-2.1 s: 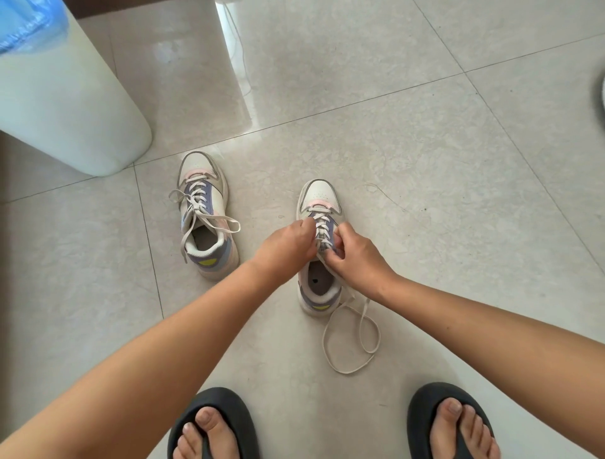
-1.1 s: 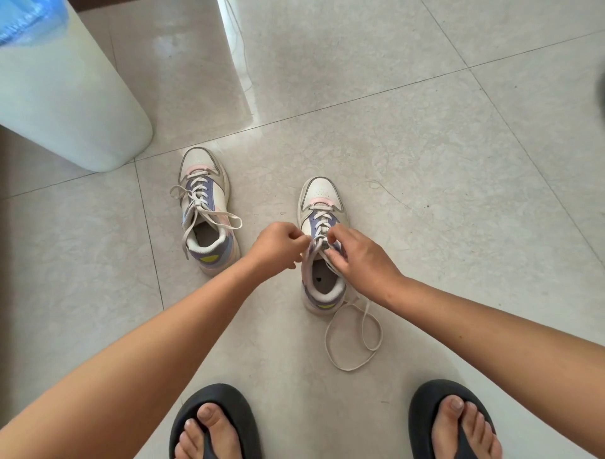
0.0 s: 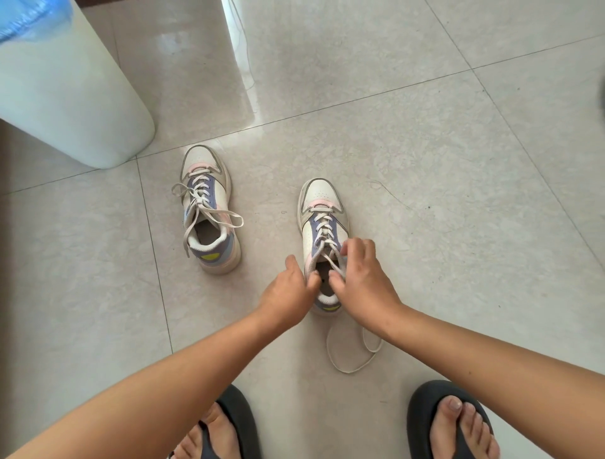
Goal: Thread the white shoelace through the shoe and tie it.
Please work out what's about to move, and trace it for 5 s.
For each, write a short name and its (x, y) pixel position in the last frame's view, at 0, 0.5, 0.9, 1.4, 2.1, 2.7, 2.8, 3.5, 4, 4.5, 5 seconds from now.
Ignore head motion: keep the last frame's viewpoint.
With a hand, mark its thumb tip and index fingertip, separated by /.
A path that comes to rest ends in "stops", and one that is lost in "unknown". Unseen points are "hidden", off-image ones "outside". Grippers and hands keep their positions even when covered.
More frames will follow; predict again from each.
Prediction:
white and purple sneaker: (324, 244) (327, 242) (338, 248) (337, 240) stops
white shoelace: (330, 257) (334, 268) (354, 235) (343, 218) (329, 219) (337, 221) (338, 221) (338, 217) (340, 218) (338, 218) (342, 230)
left hand: (316, 272)/(297, 263) (314, 272)/(298, 234) (352, 247)/(340, 244) (355, 193)/(354, 207) (314, 194)/(315, 188) (340, 215)/(350, 220) (343, 220)/(338, 232) (324, 194)/(315, 223) (330, 221)/(330, 225) (330, 211)/(334, 216) (314, 206)/(320, 206)
right hand: (331, 268)/(341, 249) (334, 295)/(339, 315) (352, 218)/(347, 249) (338, 238)/(343, 236) (335, 222)/(330, 224) (340, 217)/(347, 214) (340, 218)/(350, 219) (344, 216)/(352, 217) (343, 212)/(351, 215) (342, 207)/(349, 211) (359, 211)/(358, 219)

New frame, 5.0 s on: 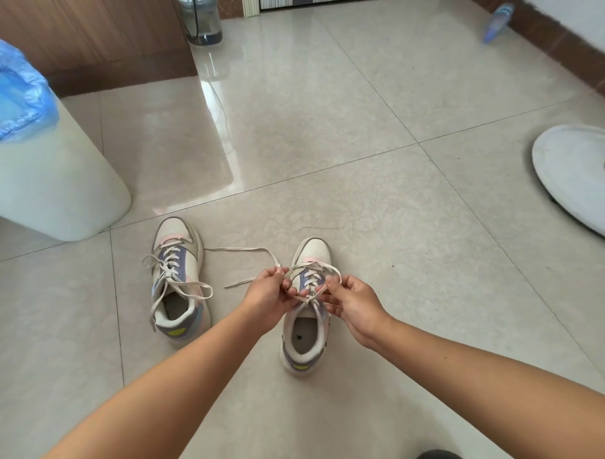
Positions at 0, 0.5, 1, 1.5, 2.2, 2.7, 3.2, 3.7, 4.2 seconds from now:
white shoelace: (309, 295) (309, 299) (300, 284) (304, 291) (308, 286) (309, 293) (308, 292) (308, 294) (304, 285)
left hand: (282, 272)/(288, 272) (277, 273)/(284, 272) (289, 251)/(292, 256) (292, 309)/(280, 325) (305, 285)/(308, 291) (279, 280)/(278, 276) (262, 273)/(261, 273) (245, 277)/(247, 269) (300, 241)/(286, 221)
right hand: (324, 277)/(324, 284) (316, 271)/(311, 278) (298, 283)/(295, 294) (306, 279)/(299, 286) (308, 283)/(311, 278) (315, 294)/(326, 300) (348, 270)/(343, 287) (344, 267)/(351, 289) (297, 296)/(301, 300)

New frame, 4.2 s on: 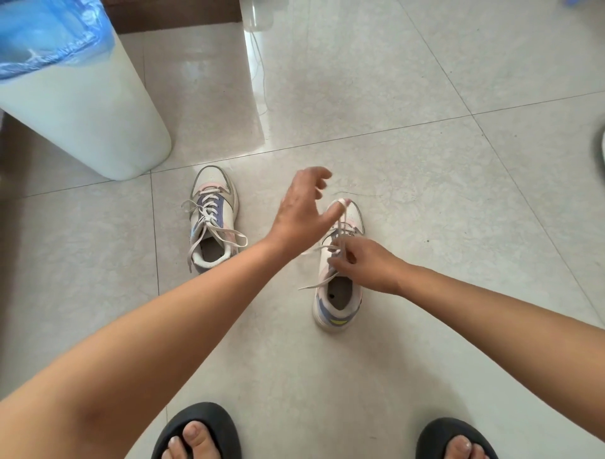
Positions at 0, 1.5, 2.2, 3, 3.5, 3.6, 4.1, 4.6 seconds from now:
white and purple sneaker: (339, 264) (339, 264) (339, 264) (339, 264) (310, 242) stops
white and purple sneaker: (214, 226) (214, 226) (214, 226) (218, 228) (267, 247) stops
white shoelace: (339, 246) (344, 250) (345, 257) (312, 236) (312, 236) (312, 236) (300, 236) (302, 236)
left hand: (344, 199)/(331, 177) (322, 234)/(318, 235) (291, 237)/(296, 235) (226, 223)/(217, 177) (264, 273)/(253, 230) (265, 274)/(255, 232) (261, 253)/(262, 256) (262, 254)/(261, 232)
right hand: (331, 256)/(335, 260) (356, 256)/(358, 258) (368, 267)/(374, 278) (358, 280)/(363, 250) (320, 257)/(323, 218) (319, 258)/(321, 218) (295, 233)/(288, 223) (293, 239)/(291, 227)

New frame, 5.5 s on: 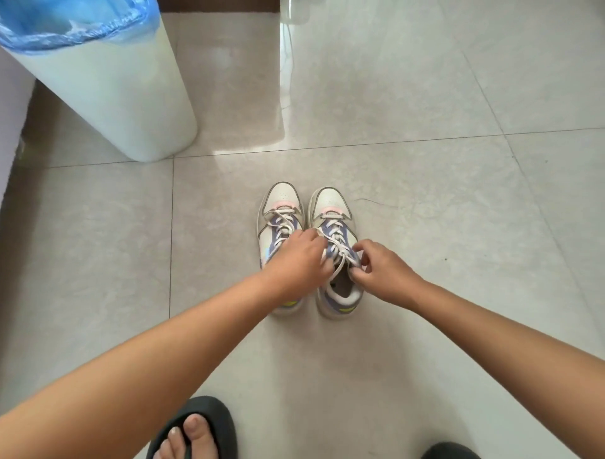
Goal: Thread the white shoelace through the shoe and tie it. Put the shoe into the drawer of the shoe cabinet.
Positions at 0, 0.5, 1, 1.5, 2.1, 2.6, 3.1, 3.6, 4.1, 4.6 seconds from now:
white and purple sneaker: (336, 252) (340, 249) (342, 247) (387, 197) hidden hidden hidden hidden hidden hidden
white and purple sneaker: (283, 247) (283, 247) (293, 250) (331, 245) hidden hidden hidden hidden hidden hidden
white shoelace: (340, 248) (344, 245) (341, 245) (382, 192) hidden hidden hidden hidden hidden hidden
left hand: (323, 254)/(320, 243) (338, 251)/(331, 242) (277, 272)/(287, 249) (264, 221)/(270, 226) unknown
right hand: (351, 265)/(354, 247) (356, 255)/(360, 243) (335, 313)/(305, 266) (349, 266)/(359, 240) unknown

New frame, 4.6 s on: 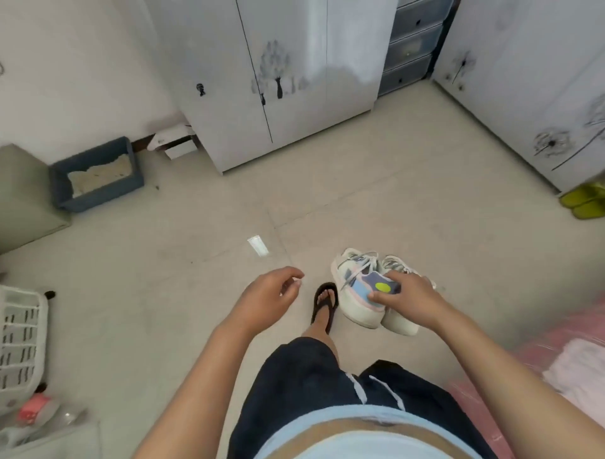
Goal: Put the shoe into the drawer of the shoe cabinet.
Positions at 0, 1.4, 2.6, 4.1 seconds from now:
white and purple sneaker: (401, 295) (516, 8) (432, 86) (415, 84)
white and purple sneaker: (359, 288) (492, 17) (422, 95) (408, 94)
white shoelace: (403, 267) (510, 10) (430, 89) (415, 85)
translucent shoe cabinet flap door: (404, 77) (404, 77) (404, 77) (421, 49)
left hand: (300, 271)/(306, 266) (450, 1)/(448, 10) (409, 84)/(407, 79) (405, 52)/(397, 59)
right hand: (369, 285)/(382, 285) (499, 14)/(504, 13) (432, 100)/(429, 98) (417, 100)/(416, 96)

